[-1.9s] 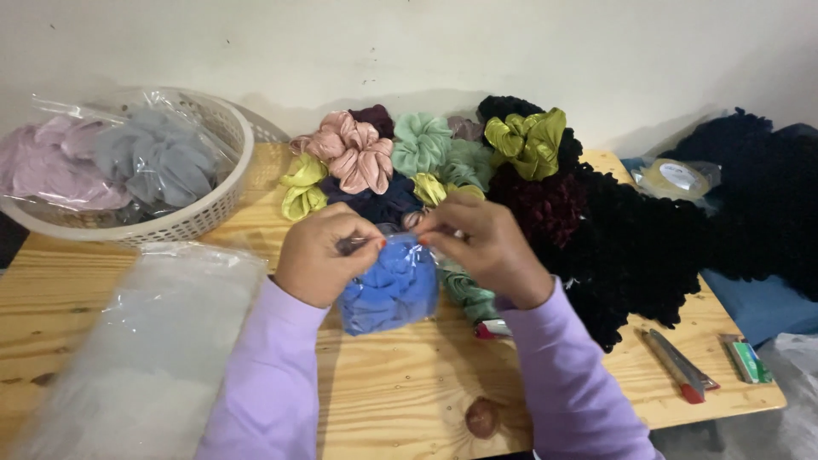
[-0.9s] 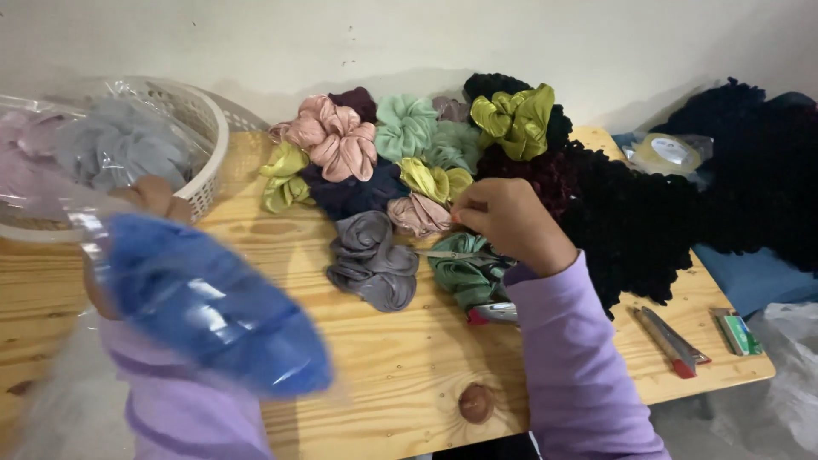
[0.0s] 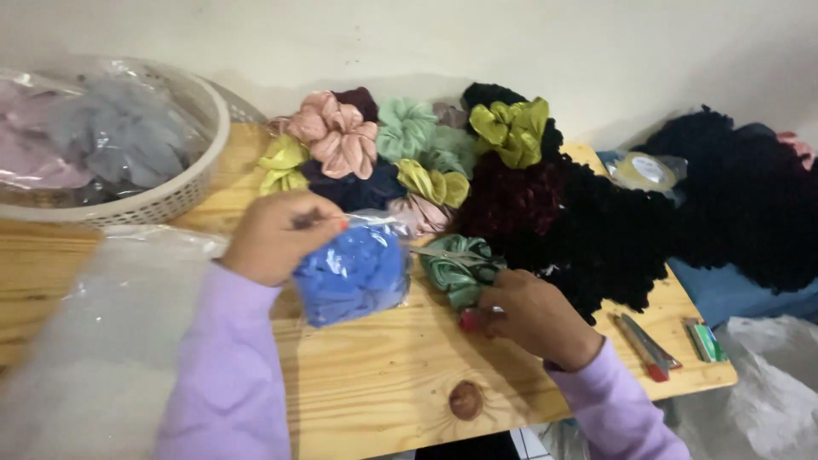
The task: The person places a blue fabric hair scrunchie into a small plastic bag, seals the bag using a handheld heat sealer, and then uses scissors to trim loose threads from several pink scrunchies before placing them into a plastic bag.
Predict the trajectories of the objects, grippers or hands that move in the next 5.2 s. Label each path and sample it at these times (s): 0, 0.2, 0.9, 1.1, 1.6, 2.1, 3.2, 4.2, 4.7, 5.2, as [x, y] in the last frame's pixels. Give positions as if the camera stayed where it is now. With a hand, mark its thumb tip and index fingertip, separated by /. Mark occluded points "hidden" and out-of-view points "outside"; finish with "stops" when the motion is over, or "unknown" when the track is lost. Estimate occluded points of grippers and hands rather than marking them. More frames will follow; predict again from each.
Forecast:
blue scrunchie in clear plastic bag: [354, 271] [357, 278] [358, 273] [359, 271] [359, 272] [359, 273] [359, 262] [364, 267] [328, 236] [312, 209]
small pink and silver stapler: [478, 318] [509, 301] [386, 172] [386, 175] [379, 184] [379, 186] [386, 181] [404, 161] [423, 239] [380, 298]
left hand: [346, 228]/[346, 219] [351, 230]/[352, 223] [354, 218]/[353, 208] [359, 217]/[355, 207] [363, 222]/[360, 208] [365, 223]/[361, 210] [352, 224]/[353, 218] [374, 252]/[358, 192] [306, 193]/[304, 183] [237, 161]/[234, 162]
right hand: [482, 334]/[487, 312] [502, 318]/[486, 293] [363, 210]/[366, 163] [369, 215]/[371, 165] [362, 218]/[365, 181] [358, 215]/[362, 189] [361, 209]/[364, 185] [377, 192]/[387, 154] [421, 262]/[417, 232] [368, 271]/[362, 249]

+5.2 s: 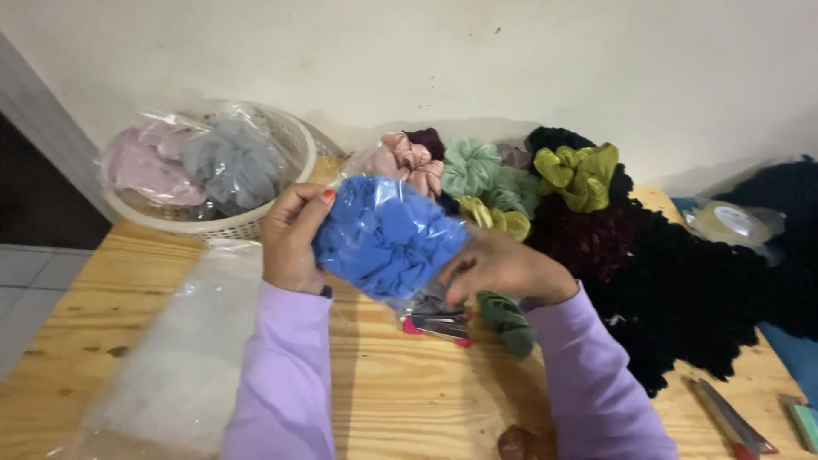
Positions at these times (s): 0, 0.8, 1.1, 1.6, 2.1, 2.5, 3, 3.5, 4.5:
blue scrunchie in clear plastic bag: [386, 239] [282, 102] [254, 131] [257, 127] [245, 126] [249, 134] stops
pink satin scrunchie: [406, 162] [406, 162] [406, 162] [406, 162] [406, 162] [406, 162] [406, 162] [398, 171] [438, 263]
left hand: [327, 193]/[325, 194] [303, 141]/[238, 98] [296, 174]/[265, 142] [315, 160]/[291, 133] [315, 160]/[284, 134] [361, 165]/[319, 119] [388, 213]/[371, 194] [378, 216]/[360, 195] [418, 224]/[427, 215]
right hand: [432, 301]/[426, 279] [467, 211]/[460, 179] [455, 227]/[445, 210] [463, 222]/[451, 208] [486, 207]/[472, 190] [554, 174]/[547, 156] [513, 178]/[513, 174] [413, 181]/[440, 137] [456, 258]/[457, 240]

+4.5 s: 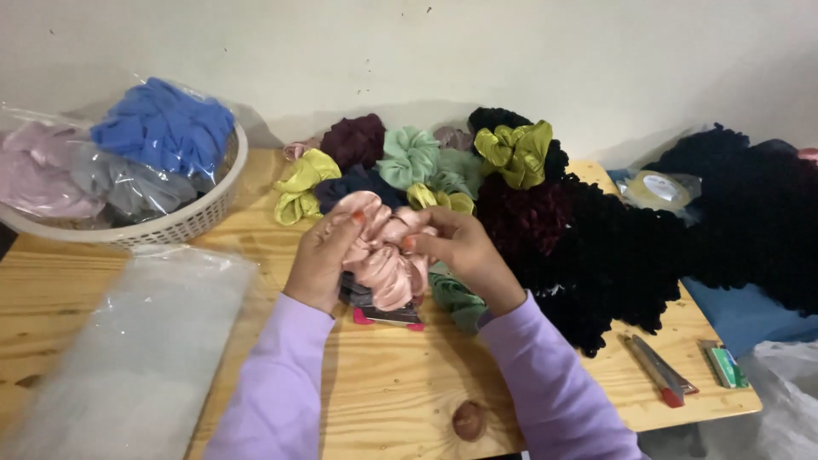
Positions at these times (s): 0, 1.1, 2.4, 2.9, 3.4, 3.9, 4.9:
pink satin scrunchie: [382, 249] [352, 231] [379, 273] [416, 270] [423, 272] [422, 268] [418, 274]
black-handled scissors: hidden [470, 272] [435, 220] [475, 206] [478, 204] [476, 210] [472, 211]
left hand: [357, 210]/[366, 201] [321, 206]/[320, 213] [371, 223]/[379, 218] [398, 271]/[398, 228] [389, 275]/[407, 236] [397, 272]/[386, 257] [394, 275]/[415, 229]
right hand: [402, 242]/[402, 224] [488, 280]/[478, 254] [416, 262]/[428, 207] [437, 245]/[462, 209] stops

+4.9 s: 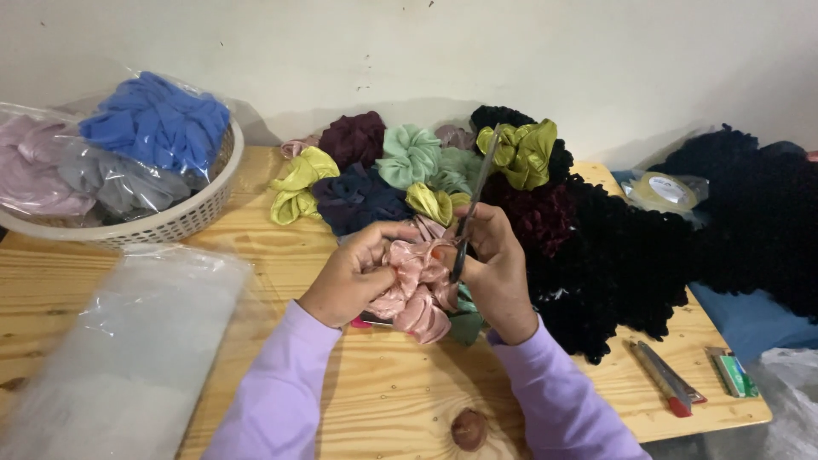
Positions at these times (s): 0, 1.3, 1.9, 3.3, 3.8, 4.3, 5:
pink satin scrunchie: [415, 279] [418, 265] [414, 255] [403, 256] [394, 246] [400, 263] [377, 226]
black-handled scissors: [472, 213] [473, 212] [454, 219] [445, 216] [422, 169] [397, 192] [433, 288]
left hand: [391, 279]/[413, 232] [403, 264]/[416, 231] [407, 273]/[390, 253] [406, 263]/[395, 250] [381, 249]/[365, 244] [393, 268]/[388, 244] [336, 224]/[344, 208]
right hand: [437, 249]/[464, 208] [436, 246]/[464, 206] [430, 246]/[459, 206] [412, 248]/[439, 198] [400, 220]/[417, 161] [393, 232]/[401, 179] [445, 330]/[417, 302]

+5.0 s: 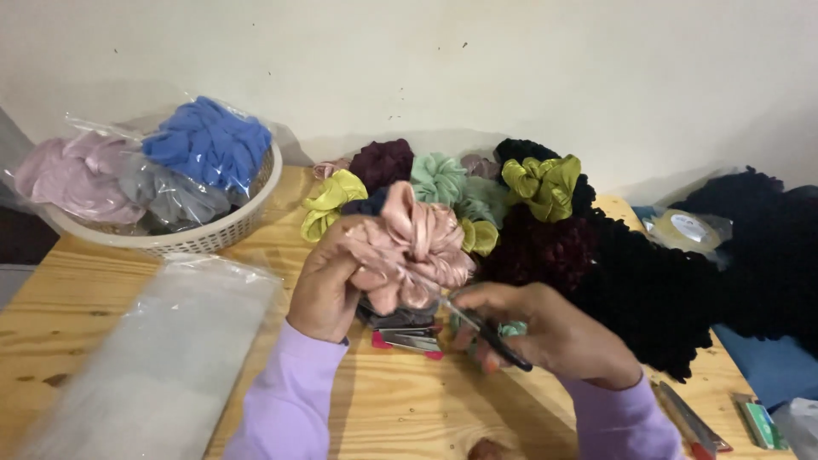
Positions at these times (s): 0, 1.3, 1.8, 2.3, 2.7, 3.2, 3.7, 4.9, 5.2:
pink satin scrunchie: [406, 249] [426, 258] [428, 259] [420, 259] [415, 254] [427, 268] [442, 291] [402, 246] [402, 245]
black-handled scissors: [460, 313] [474, 307] [464, 293] [459, 303] [457, 300] [477, 277] [474, 266] [454, 290] [460, 286]
left hand: [368, 245]/[376, 231] [390, 282]/[426, 225] [393, 270]/[422, 221] [395, 276]/[418, 214] [391, 269]/[411, 217] [408, 257]/[388, 215] [453, 305]/[432, 280] [369, 266]/[372, 256] [365, 270]/[370, 260]
right hand: [470, 355]/[444, 325] [486, 326]/[466, 324] [486, 325]/[455, 311] [483, 340]/[450, 317] [473, 332]/[453, 308] [464, 309]/[464, 269] [462, 295]/[474, 263] [455, 324]/[446, 301] [460, 320]/[454, 303]

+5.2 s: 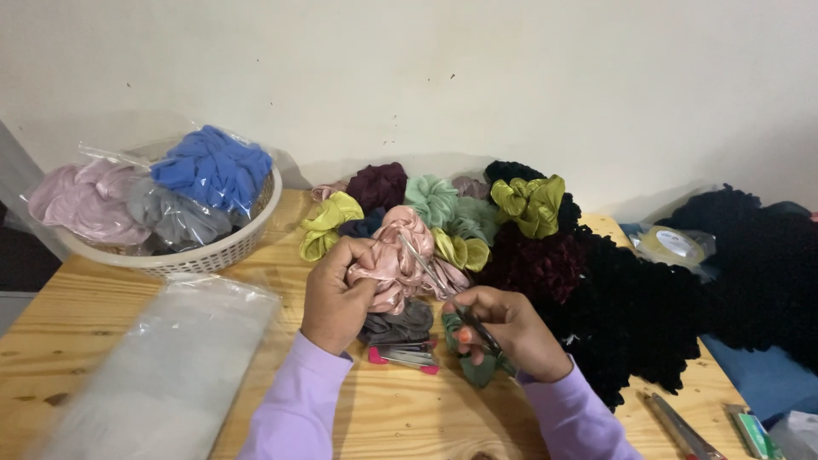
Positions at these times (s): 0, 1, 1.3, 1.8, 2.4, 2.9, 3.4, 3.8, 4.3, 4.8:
pink satin scrunchie: [395, 261] [384, 269] [382, 268] [378, 280] [381, 287] [380, 285] [376, 277] [425, 292] [437, 303] [435, 304]
black-handled scissors: [451, 299] [448, 328] [450, 328] [446, 324] [443, 328] [441, 326] [440, 322] [479, 280] [490, 271] [488, 266]
left hand: [360, 285]/[365, 275] [367, 249]/[368, 233] [382, 269]/[362, 236] [357, 254]/[351, 241] [375, 252]/[367, 241] [367, 255]/[361, 244] [354, 251]/[348, 242] [420, 303]/[424, 286] [427, 314]/[417, 313] [420, 306]/[412, 278]
right hand: [452, 332]/[446, 316] [463, 369]/[449, 341] [463, 370]/[449, 341] [457, 359]/[440, 340] [455, 363]/[439, 339] [453, 364]/[437, 338] [458, 361]/[441, 340] [457, 314]/[468, 265] [453, 309]/[472, 268] [460, 304]/[471, 270]

